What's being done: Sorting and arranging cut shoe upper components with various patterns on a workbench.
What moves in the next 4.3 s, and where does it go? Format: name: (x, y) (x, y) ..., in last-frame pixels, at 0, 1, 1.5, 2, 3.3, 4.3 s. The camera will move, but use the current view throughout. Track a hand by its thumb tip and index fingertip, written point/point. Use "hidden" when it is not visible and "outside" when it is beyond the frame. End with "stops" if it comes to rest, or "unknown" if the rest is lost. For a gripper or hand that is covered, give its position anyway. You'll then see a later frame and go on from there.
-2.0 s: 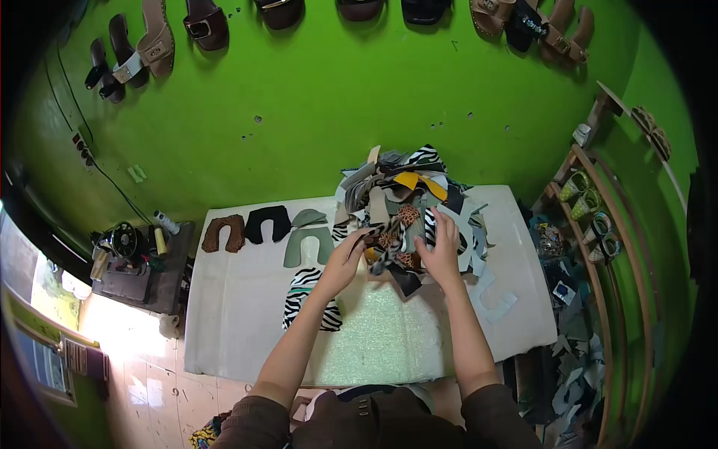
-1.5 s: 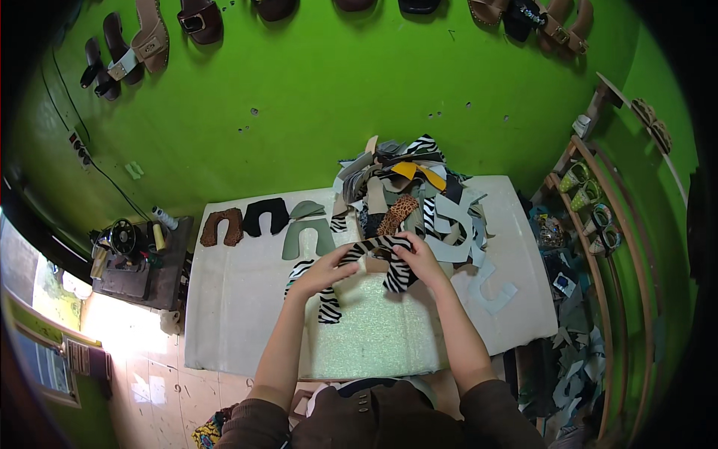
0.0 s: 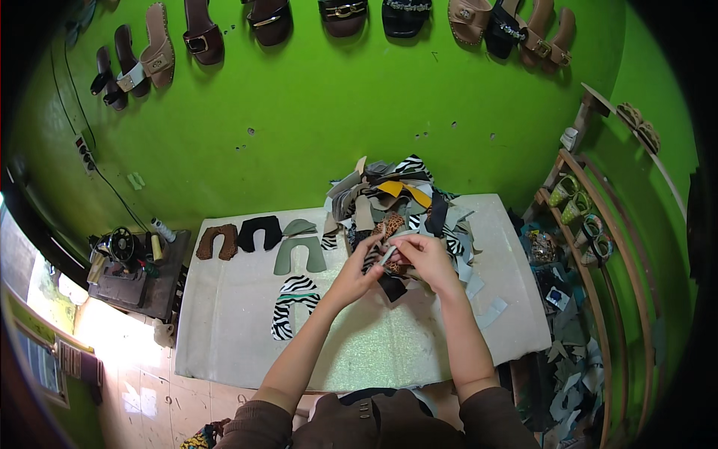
zebra-print U-shaped upper piece: (384, 254) (365, 261) (363, 277) (337, 304) (291, 298) (299, 304)
left hand: (385, 264)/(381, 236) (335, 270)/(350, 269) (343, 284)/(350, 287) (334, 324)/(335, 320) (289, 317)/(270, 304) (303, 313)/(300, 301)
right hand: (398, 241)/(390, 242) (380, 276)/(376, 271) (380, 284)/(381, 278) (351, 319)/(367, 290) (309, 316)/(322, 289) (313, 313)/(311, 300)

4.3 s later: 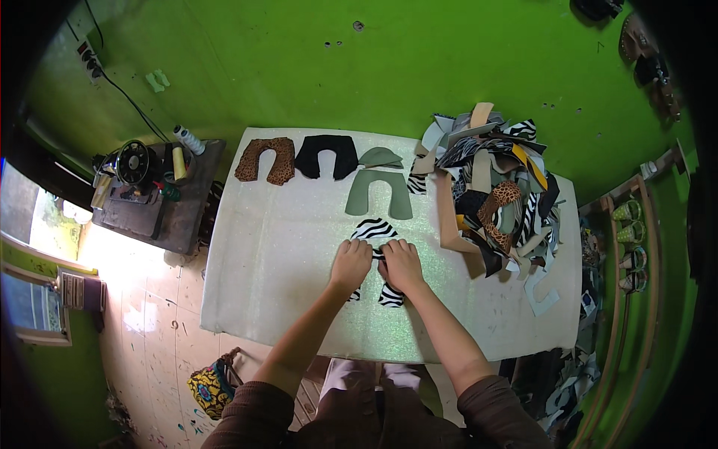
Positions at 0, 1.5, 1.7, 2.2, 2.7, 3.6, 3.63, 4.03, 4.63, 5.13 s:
zebra-print U-shaped upper piece: (527, 219) (527, 219) (527, 219) (548, 213) (544, 205) (610, 182) (612, 182) (593, 199) (546, 214) (513, 257)
left hand: (368, 261)/(368, 246) (495, 224)/(504, 204) (529, 215)/(538, 197) (533, 202)/(530, 193) (515, 206)/(517, 199) (529, 191)/(525, 175) (530, 189)/(525, 171) (535, 175)/(523, 153) (492, 205)/(496, 205) (481, 220)/(483, 235)
right hand: (383, 264)/(383, 249) (544, 208)/(547, 201) (546, 199)/(549, 192) (538, 213)/(533, 208) (523, 218)/(535, 205) (590, 197)/(592, 183) (591, 197)/(593, 182) (579, 206)/(578, 182) (532, 221)/(549, 197) (500, 250)/(506, 233)

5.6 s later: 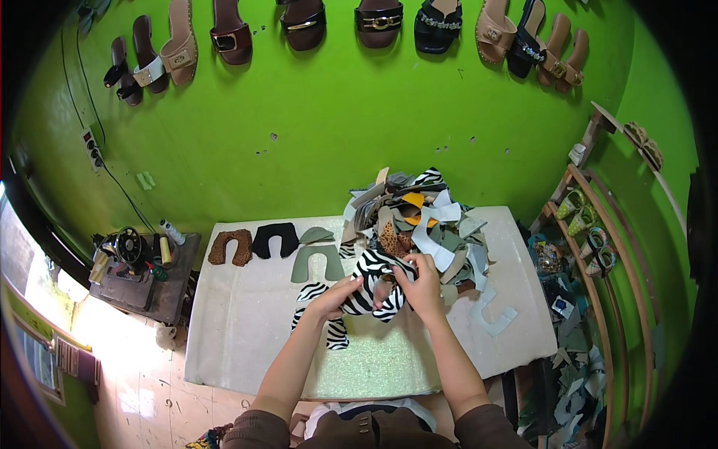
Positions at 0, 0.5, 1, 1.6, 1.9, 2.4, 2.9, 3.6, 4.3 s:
zebra-print U-shaped upper piece: (376, 273) (346, 290) (310, 314) (310, 319) (310, 315) (309, 312) (310, 311) (311, 314) (317, 313)
left hand: (362, 275)/(374, 282) (345, 304)/(354, 297) (321, 324)/(306, 294) (312, 336)/(298, 316) (306, 326)/(299, 315) (306, 328)/(300, 316) (319, 329)/(312, 311) (317, 327)/(312, 317) (323, 323)/(318, 307)
right hand: (396, 271)/(406, 261) (364, 294)/(370, 266) (328, 314)/(324, 292) (328, 333)/(338, 317) (329, 327)/(336, 306) (331, 322)/(335, 305) stops

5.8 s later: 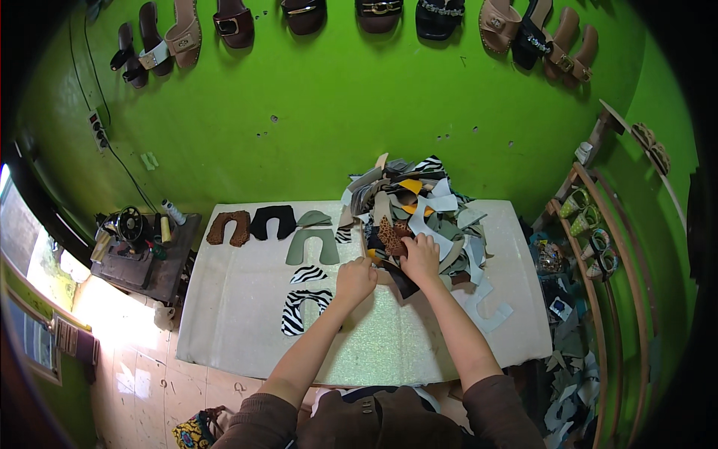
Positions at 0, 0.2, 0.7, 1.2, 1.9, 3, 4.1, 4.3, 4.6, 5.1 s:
leopard-print U-shaped upper piece: (394, 237) (393, 230) (404, 193) (401, 230) (386, 283) (377, 284) (366, 307) (379, 294) (388, 280) (379, 273)
left hand: (372, 270)/(369, 264) (370, 266)/(368, 260) (379, 257)/(381, 246) (407, 269)/(388, 230) (376, 257)/(389, 261) (370, 261)/(380, 271) (384, 303)/(375, 320) (379, 293)/(375, 305) (372, 292)/(377, 289) (357, 296)/(358, 280)
right hand: (404, 253)/(406, 246) (403, 247)/(405, 241) (423, 203)/(420, 202) (399, 225)/(395, 223) (402, 254)/(400, 245) (390, 290)/(390, 287) (386, 305)/(375, 290) (392, 304)/(387, 298) (405, 282)/(399, 275) (403, 278)/(400, 268)

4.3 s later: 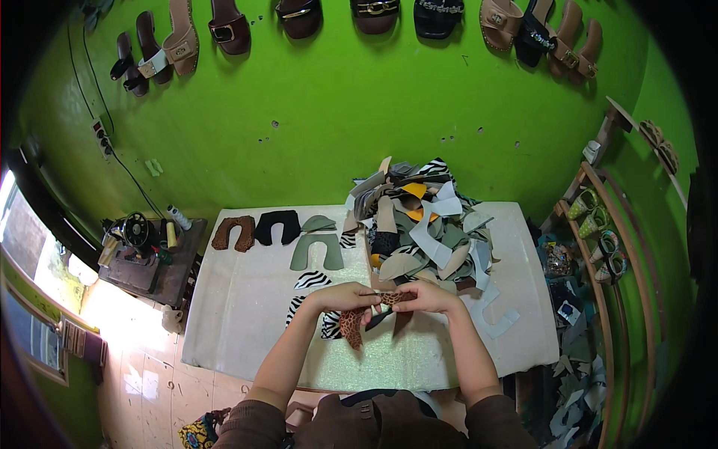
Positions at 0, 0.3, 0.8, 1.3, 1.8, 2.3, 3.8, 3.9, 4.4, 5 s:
leopard-print U-shaped upper piece: (381, 301) (390, 287) (382, 280) (344, 304) (285, 286) (242, 257) (234, 223) stops
left hand: (381, 300)/(378, 312) (375, 299)/(379, 296) (359, 303)/(361, 287) (333, 318)/(333, 303) (271, 301)/(276, 297) (233, 273)/(237, 269) (226, 236)/(224, 227) (226, 236)/(222, 224) (239, 242)/(234, 226) (262, 276)/(262, 262)
right hand: (395, 311)/(390, 305) (407, 289)/(402, 282) (407, 285)/(404, 274) (372, 312)/(366, 302) (313, 294)/(307, 287) (265, 266)/(264, 259) (256, 233)/(262, 227) (253, 233)/(258, 225) (246, 242)/(249, 227) (264, 276)/(264, 262)

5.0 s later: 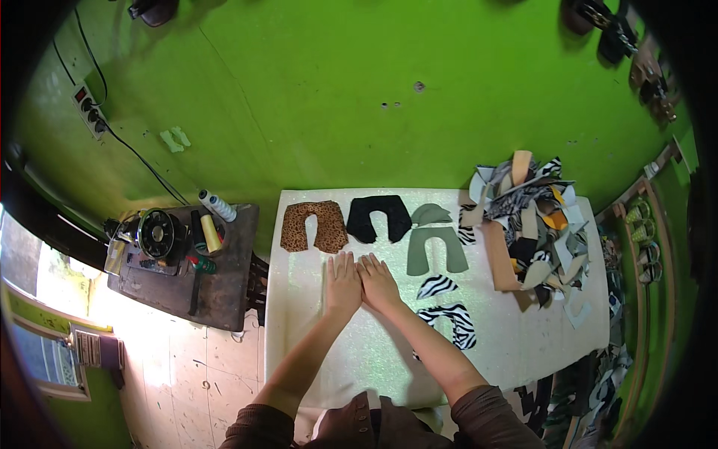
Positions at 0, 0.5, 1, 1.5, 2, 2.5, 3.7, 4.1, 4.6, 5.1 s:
green half-moon piece with beige backing: (537, 273) (537, 273) (537, 273) (537, 273) (543, 268) (511, 293) (423, 214) stops
left hand: (356, 279)/(353, 261) (416, 307)/(408, 295) (440, 337)/(437, 324) (482, 306)/(480, 294) (503, 295)/(504, 282) (505, 295)/(498, 291) (411, 224)/(405, 219) (418, 226)/(416, 207) (407, 225)/(411, 213) (417, 231)/(412, 211)
right hand: (361, 281)/(358, 261) (422, 310)/(420, 294) (467, 326)/(468, 324) (515, 292)/(515, 284) (538, 276)/(535, 268) (521, 288)/(517, 277) (436, 211)/(433, 204) (435, 217)/(432, 211) (438, 213)/(436, 211) (432, 214)/(432, 206)

